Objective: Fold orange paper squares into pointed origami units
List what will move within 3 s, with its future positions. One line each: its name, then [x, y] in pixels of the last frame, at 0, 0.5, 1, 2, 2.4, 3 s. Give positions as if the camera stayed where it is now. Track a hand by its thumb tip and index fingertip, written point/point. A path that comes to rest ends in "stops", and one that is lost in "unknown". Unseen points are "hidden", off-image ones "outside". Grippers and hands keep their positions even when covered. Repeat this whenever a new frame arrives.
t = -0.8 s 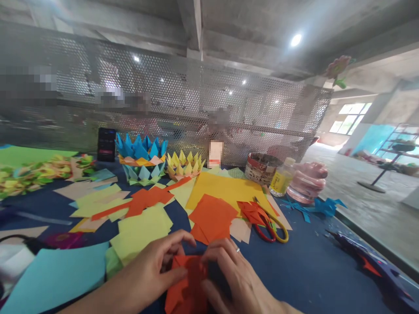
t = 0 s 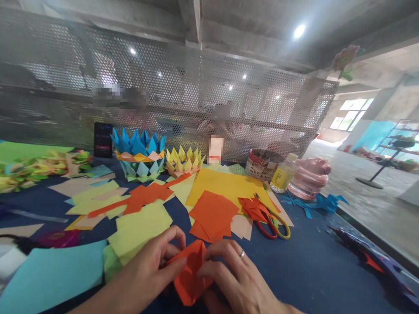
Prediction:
orange origami paper piece: [190, 273] [192, 269] [197, 268] [196, 269] [197, 266] [199, 272]
left hand: [195, 249]/[182, 254] [195, 256]/[182, 265] [194, 263]/[185, 269] [185, 258]/[189, 271] [186, 277]/[194, 286] [187, 285]/[196, 291]
right hand: [209, 275]/[200, 279] [216, 266]/[200, 280] [217, 264]/[204, 280] [216, 268]/[206, 281] [211, 267]/[205, 280] [211, 277]/[207, 302]

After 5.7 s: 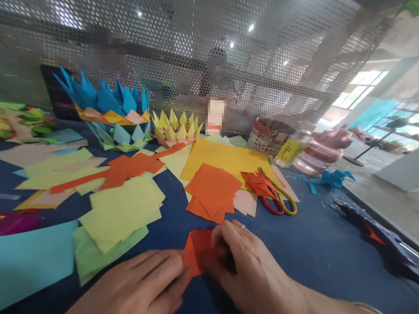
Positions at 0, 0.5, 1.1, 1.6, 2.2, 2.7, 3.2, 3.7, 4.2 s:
orange origami paper piece: [200, 251] [201, 253] [201, 253] [201, 254] [199, 255] [196, 253] [194, 260] [194, 260] [189, 268]
right hand: [216, 253]/[217, 255] [225, 253]/[216, 248] [231, 253]/[215, 247] [217, 254]/[221, 247] [226, 243]/[207, 241] [213, 247]/[206, 249] [214, 255]/[210, 261] [214, 258]/[210, 268] [213, 257]/[210, 281]

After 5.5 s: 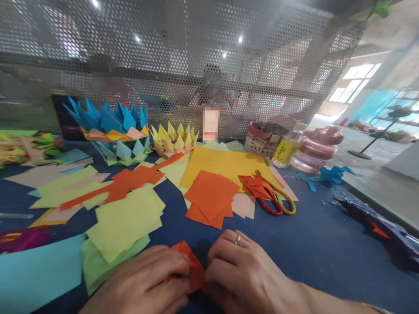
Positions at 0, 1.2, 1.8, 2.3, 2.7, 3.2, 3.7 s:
right hand: [199, 272]/[210, 286] [201, 267]/[209, 281] [202, 265]/[205, 271] [211, 266]/[201, 265] [212, 268]/[187, 281] [216, 275]/[214, 295] [210, 283]/[224, 297]

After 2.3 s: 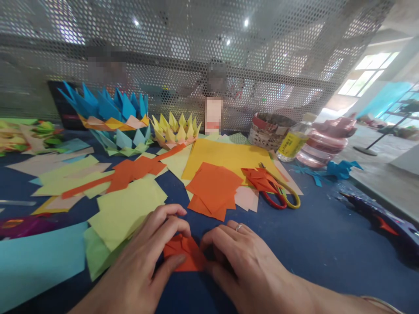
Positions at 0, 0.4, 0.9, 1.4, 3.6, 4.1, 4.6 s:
orange origami paper piece: [186, 254] [189, 248] [186, 254] [186, 254] hidden hidden [182, 230]
left hand: [176, 240]/[182, 233] [180, 267]/[191, 265] [169, 287]/[182, 278] [163, 279]/[172, 280] unknown
right hand: [214, 257]/[204, 256] [214, 258]/[190, 270] [219, 266]/[217, 284] [212, 274]/[226, 286] [218, 121]/[222, 118] [218, 128]/[221, 124] [196, 255]/[197, 237]

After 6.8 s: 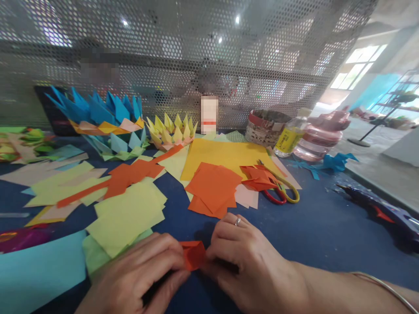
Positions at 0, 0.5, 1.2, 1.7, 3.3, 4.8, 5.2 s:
orange origami paper piece: [194, 255] [191, 248] [191, 248] [191, 248] [186, 251] [184, 252] [184, 254]
left hand: [182, 263]/[183, 276] [185, 252]/[179, 266] [179, 253]/[176, 271] [182, 250]/[184, 255] [161, 301]/[184, 288] [160, 303]/[187, 281] [152, 305]/[187, 282]
right hand: [203, 262]/[211, 273] [202, 259]/[213, 266] [204, 258]/[214, 264] [204, 258]/[213, 263] [204, 226]/[202, 235] [190, 249]/[191, 242] [197, 250]/[201, 249]

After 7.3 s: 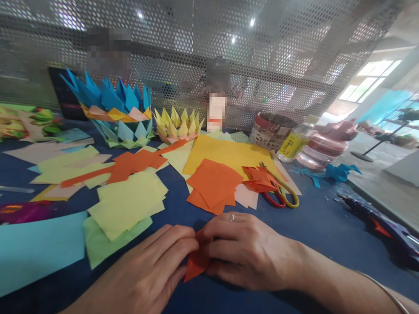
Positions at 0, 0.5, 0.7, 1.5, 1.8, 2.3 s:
left hand: [180, 263]/[201, 251] [179, 254]/[197, 245] [180, 260]/[195, 245] [176, 260]/[194, 270] [189, 270]/[195, 283] [184, 277]/[188, 295]
right hand: [203, 266]/[205, 265] [202, 264]/[211, 267] [202, 265]/[209, 268] [202, 266]/[205, 271] [202, 261]/[206, 274] [195, 258]/[203, 260]

